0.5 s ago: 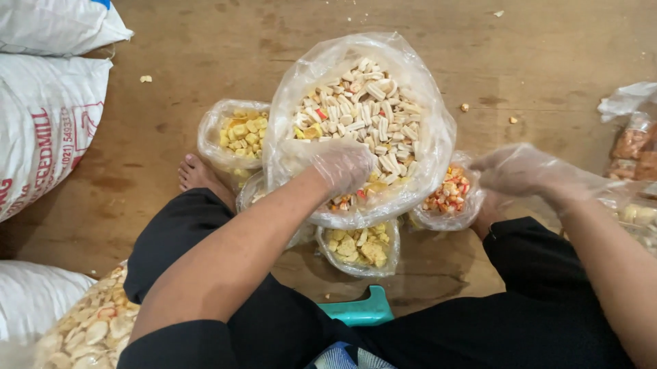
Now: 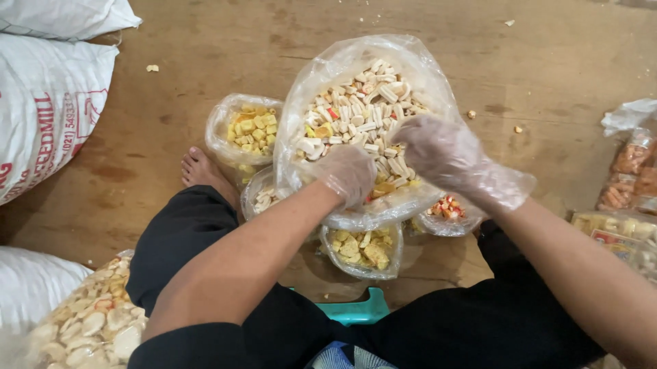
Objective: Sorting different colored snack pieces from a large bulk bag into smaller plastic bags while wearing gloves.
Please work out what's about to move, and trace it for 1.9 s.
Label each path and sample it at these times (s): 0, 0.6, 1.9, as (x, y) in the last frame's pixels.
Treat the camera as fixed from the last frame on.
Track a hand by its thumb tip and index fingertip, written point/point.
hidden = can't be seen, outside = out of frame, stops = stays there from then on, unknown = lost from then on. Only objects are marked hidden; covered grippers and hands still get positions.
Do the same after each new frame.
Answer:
left hand: (354, 176)/(351, 186) (378, 182)/(368, 191) (406, 133)/(404, 98)
right hand: (411, 138)/(398, 138) (383, 178)/(368, 149) (408, 129)/(410, 115)

